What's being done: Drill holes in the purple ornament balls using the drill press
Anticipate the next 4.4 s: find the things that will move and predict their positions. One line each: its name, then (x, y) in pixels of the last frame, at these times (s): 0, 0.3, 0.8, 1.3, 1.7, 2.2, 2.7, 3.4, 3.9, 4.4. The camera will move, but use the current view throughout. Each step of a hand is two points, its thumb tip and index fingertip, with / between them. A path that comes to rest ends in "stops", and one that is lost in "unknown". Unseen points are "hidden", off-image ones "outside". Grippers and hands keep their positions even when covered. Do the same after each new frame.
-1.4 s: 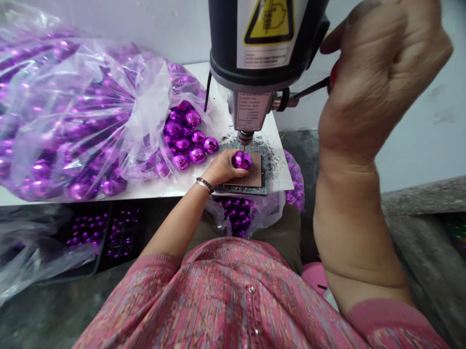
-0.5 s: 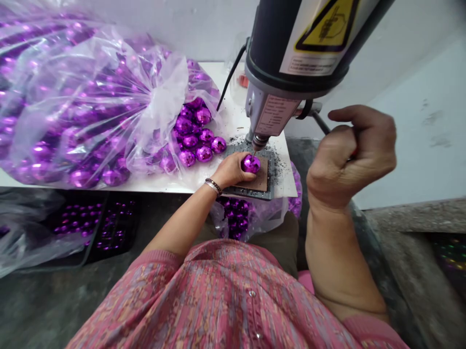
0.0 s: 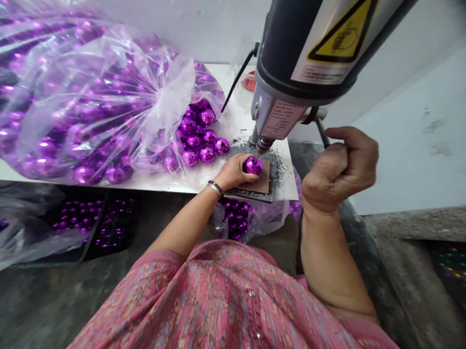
purple ornament ball: (253, 167) (253, 167) (247, 194) hidden hidden hidden hidden hidden hidden hidden
purple ornament ball: (208, 155) (208, 155) (208, 155) (209, 153) (225, 166) (243, 164) (251, 165) stops
drill press lever with red knob: (326, 142) (325, 146) (365, 90) (363, 91) (362, 92) (362, 88) (366, 88) (344, 120) (331, 134) (325, 137)
left hand: (254, 178)/(255, 159) (255, 178)/(255, 163) (248, 209)/(253, 179) (212, 161)/(208, 149) (223, 169)/(225, 154) (245, 174)/(242, 158) (250, 175)/(251, 156) (253, 177)/(256, 162) stops
right hand: (339, 148)/(325, 129) (349, 148)/(327, 128) (449, 7)/(363, 52) unknown

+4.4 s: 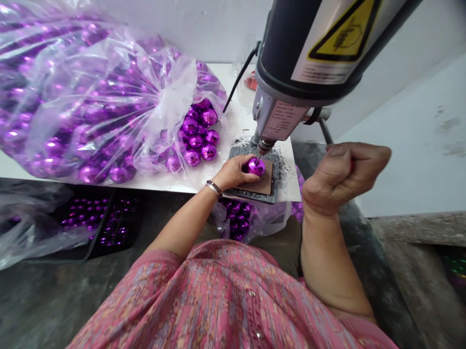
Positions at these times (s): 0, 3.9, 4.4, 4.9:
purple ornament ball: hidden (211, 177) (237, 170) (247, 164)
drill press lever with red knob: (328, 139) hidden hidden (359, 117)
left hand: (256, 178)/(258, 160) (211, 180)/(210, 166) (244, 175)/(238, 160) (252, 175)/(248, 157)

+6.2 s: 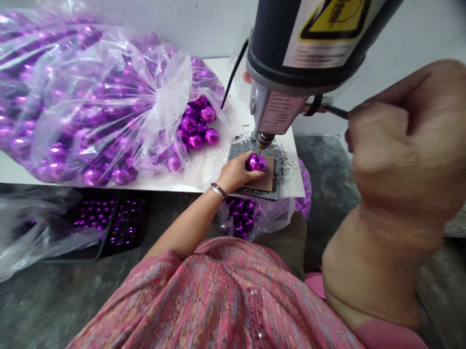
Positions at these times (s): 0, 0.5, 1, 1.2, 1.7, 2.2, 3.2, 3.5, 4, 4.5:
purple ornament ball: (256, 164) (256, 164) (256, 164) (256, 165) (250, 169) (248, 208) hidden hidden hidden hidden
purple ornament ball: (211, 137) (211, 137) (211, 137) (211, 137) (211, 137) (211, 137) (231, 151) (243, 160) (251, 163) (256, 163)
drill press lever with red knob: (344, 114) (334, 124) (328, 128) (326, 129) (363, 97) (361, 97) (362, 98) (361, 99) (364, 100) (346, 110)
left hand: (261, 174)/(256, 155) (262, 174)/(257, 155) (262, 174)/(257, 156) (262, 174)/(258, 157) (256, 180)/(253, 160) (249, 216)/(251, 188) (232, 147)/(234, 146) (250, 163)/(247, 156) (255, 172)/(252, 155) (258, 175)/(256, 158)
right hand: (367, 113)/(360, 117) (368, 106)/(320, 145) (347, 129)/(316, 148) (334, 140)/(311, 153) unknown

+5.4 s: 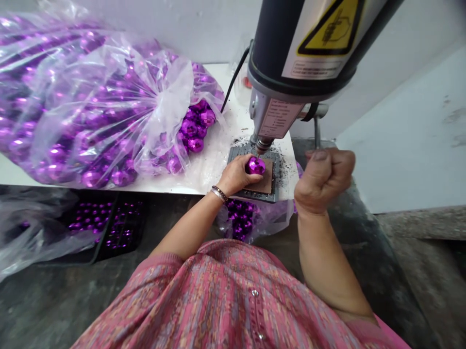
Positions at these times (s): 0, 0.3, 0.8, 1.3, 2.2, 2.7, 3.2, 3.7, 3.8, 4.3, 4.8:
purple ornament ball: (255, 167) (252, 168) (242, 223) hidden hidden hidden hidden hidden hidden hidden hidden
purple ornament ball: hidden hidden hidden (192, 137) (242, 162) (251, 163) (254, 165) (255, 165) (255, 166) (255, 167) (247, 180)
drill press lever with red knob: (317, 139) (352, 108) (355, 107) (353, 107) (355, 110) (356, 110) (345, 113) (330, 130) (328, 131) (318, 139) (359, 100)
left hand: (259, 176)/(256, 158) (256, 180)/(255, 160) (238, 208)/(242, 185) (200, 151)/(199, 134) (249, 170)/(248, 160) (254, 175)/(252, 157) (257, 177)/(256, 163) (257, 177)/(256, 164) (257, 177)/(256, 164) (259, 177)/(256, 161) (249, 194)/(250, 170)
right hand: (327, 151)/(310, 156) (438, 56)/(352, 108) (428, 38)/(361, 88) (433, 43)/(362, 112) (435, 40)/(384, 98) (411, 43)/(385, 97) (390, 77)/(373, 122) (350, 133)/(329, 149) (345, 139)/(323, 149) (330, 153)/(313, 157) (455, 8)/(370, 73)

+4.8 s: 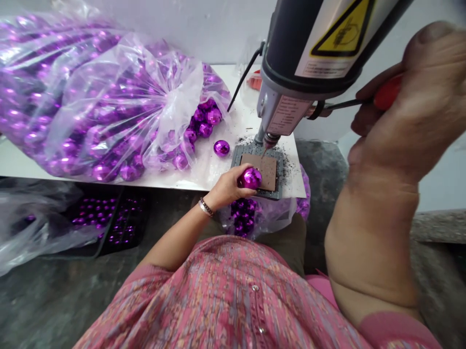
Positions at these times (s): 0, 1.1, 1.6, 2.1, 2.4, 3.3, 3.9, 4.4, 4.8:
purple ornament ball: (221, 148) (222, 148) (237, 158) (252, 161) (257, 164) stops
drill press lever with red knob: (362, 102) (357, 107) (356, 107) (357, 107) (356, 105) (358, 106) (350, 113) (335, 128) (330, 130)
left hand: (253, 192)/(254, 168) (228, 154)/(223, 142) (239, 149)/(240, 155) (259, 168)/(250, 155) (261, 174)/(258, 154) stops
right hand: (447, 23)/(372, 77) (442, 44)/(362, 94) (440, 46)/(364, 91) (425, 40)/(379, 95) (416, 35)/(373, 88) (424, 44)/(374, 95) (392, 76)/(367, 116) (354, 127)/(340, 145) (343, 141)/(329, 148)

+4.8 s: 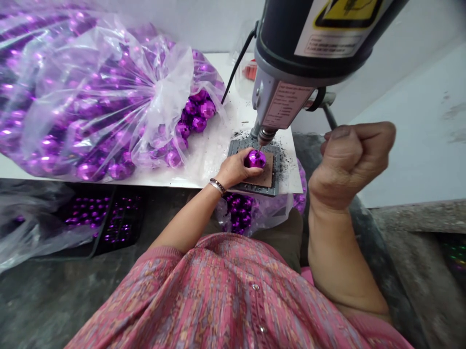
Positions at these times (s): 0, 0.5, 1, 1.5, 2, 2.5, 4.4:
purple ornament ball: (255, 160) (255, 160) (252, 181) hidden hidden hidden hidden
drill press lever with red knob: (331, 122) (326, 130) (375, 75) (388, 31) (359, 54) (359, 54) hidden
large clear plastic bag of purple balls: (100, 100) (100, 100) (100, 100) (100, 100) (54, 69) (82, 83) outside
left hand: (260, 171)/(256, 152) (261, 170)/(256, 152) (256, 198)/(255, 174) (236, 204)/(237, 190) (174, 170)/(156, 156) (176, 165)/(149, 159) (152, 158)/(129, 148)
right hand: (346, 133)/(329, 142) (341, 141)/(319, 148) outside/(376, 55) outside/(384, 39) (349, 88)/(331, 106) (270, 172)/(272, 167) unknown

